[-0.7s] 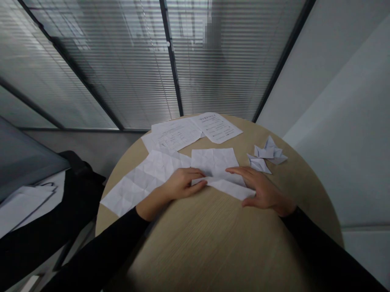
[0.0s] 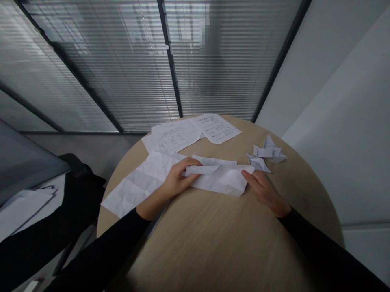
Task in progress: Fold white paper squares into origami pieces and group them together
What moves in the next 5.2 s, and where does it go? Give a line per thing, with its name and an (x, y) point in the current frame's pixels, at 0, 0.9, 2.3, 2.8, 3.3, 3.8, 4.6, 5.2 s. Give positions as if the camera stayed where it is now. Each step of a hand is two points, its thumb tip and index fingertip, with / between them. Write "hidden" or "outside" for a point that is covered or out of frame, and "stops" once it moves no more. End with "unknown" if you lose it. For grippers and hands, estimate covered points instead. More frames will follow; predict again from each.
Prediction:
white origami paper sheet: (218, 174) (214, 175) (216, 173) (218, 182) (216, 195) (214, 199) (216, 194) (222, 185)
left hand: (202, 175)/(202, 167) (202, 179)/(205, 169) (206, 191)/(209, 171) (202, 178)/(205, 172) (205, 179)/(203, 168) (206, 179)/(199, 169) (201, 171)/(198, 169) (193, 183)/(199, 185)
right hand: (241, 173)/(246, 186) (223, 187)/(220, 168) (225, 184)/(223, 164) (227, 180)/(231, 181) (225, 186)/(222, 188) (224, 185)/(223, 186) (223, 185)/(223, 170) (245, 173)/(239, 176)

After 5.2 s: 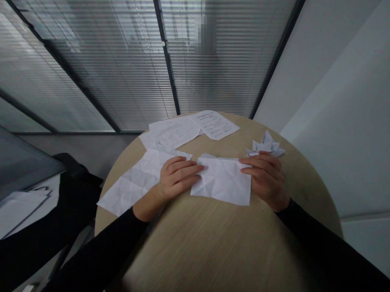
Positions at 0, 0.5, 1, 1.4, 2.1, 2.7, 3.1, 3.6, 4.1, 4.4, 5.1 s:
white origami paper sheet: (221, 179) (217, 175) (216, 168) (216, 167) (218, 169) (215, 180) (209, 182) (211, 184) (210, 184) (206, 190) (209, 189)
left hand: (193, 178)/(198, 180) (204, 186)/(208, 184) (202, 170)/(200, 159) (203, 175)/(207, 170) (203, 178)/(209, 172) (205, 176)/(206, 170) (200, 169)/(202, 168) (209, 182)/(206, 171) (206, 176)/(207, 156) (204, 174)/(212, 166) (199, 170)/(200, 169)
right hand: (244, 167)/(238, 170) (230, 192)/(222, 183) (227, 171)/(229, 150) (212, 193)/(207, 169) (224, 173)/(223, 161) (223, 178)/(219, 168) (221, 180)/(216, 171) (221, 178)/(219, 163) (221, 183)/(214, 168) (221, 184)/(209, 176) (221, 187)/(211, 183)

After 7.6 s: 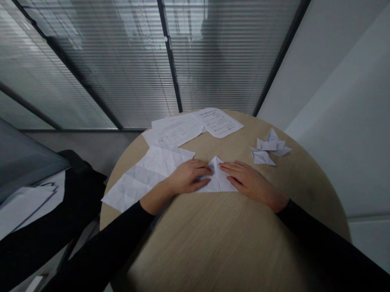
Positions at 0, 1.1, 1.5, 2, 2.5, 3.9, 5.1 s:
left hand: (210, 181)/(213, 178) (211, 189)/(212, 180) (210, 191)/(214, 181) (206, 172)/(205, 168) (211, 179)/(207, 168) (201, 177)/(208, 176) (204, 175)/(207, 159)
right hand: (228, 177)/(215, 168) (232, 176)/(221, 175) (227, 196)/(220, 174) (234, 170)/(228, 164) (230, 176)/(228, 167) (239, 177)/(231, 175) (238, 172)/(231, 162)

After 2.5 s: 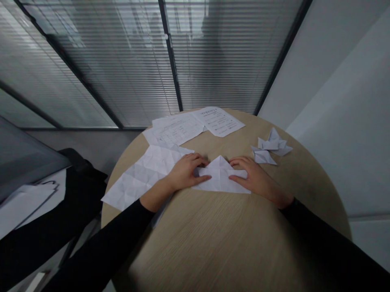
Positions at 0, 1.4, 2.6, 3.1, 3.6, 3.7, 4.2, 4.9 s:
left hand: (212, 178)/(208, 168) (201, 177)/(208, 175) (205, 174)/(208, 158) (205, 174)/(209, 159) (202, 176)/(206, 176) (202, 177)/(206, 177) (207, 177)/(208, 170) (207, 180)/(206, 173)
right hand: (230, 175)/(228, 167) (239, 176)/(231, 174) (239, 171)/(231, 161) (240, 171)/(233, 159) (243, 178)/(237, 177) (241, 179)/(238, 179) (238, 179)/(236, 174) (238, 178)/(237, 176)

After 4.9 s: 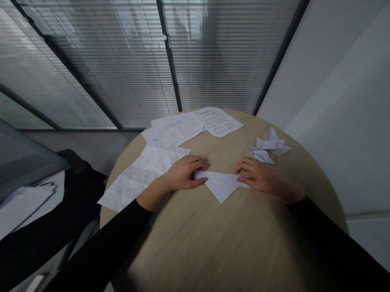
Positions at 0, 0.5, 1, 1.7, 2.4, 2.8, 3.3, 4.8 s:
white origami paper sheet: (221, 184) (222, 186) (222, 179) (221, 170) stops
left hand: (206, 180)/(205, 173) (208, 183)/(203, 174) (207, 176)/(202, 173) (201, 174)/(205, 178) (207, 173)/(203, 170) (210, 177)/(199, 170) (209, 177)/(200, 173) (204, 173)/(202, 171)

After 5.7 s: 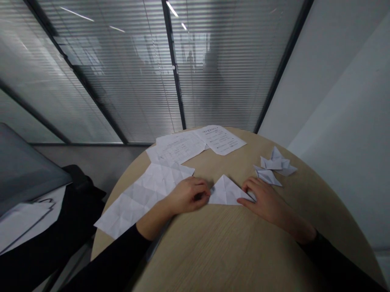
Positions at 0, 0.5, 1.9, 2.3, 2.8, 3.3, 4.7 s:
white origami paper sheet: (225, 193) (224, 191) (222, 186) (223, 185) (223, 186) (223, 186) (221, 177)
left hand: (208, 197)/(209, 199) (205, 193)/(206, 192) (204, 186)/(205, 188) stops
right hand: (241, 197)/(244, 194) (241, 194)/(242, 191) (243, 192)/(245, 188) (243, 191)/(247, 189) (242, 191)/(248, 189) (247, 189)/(250, 190) (238, 197)/(231, 188)

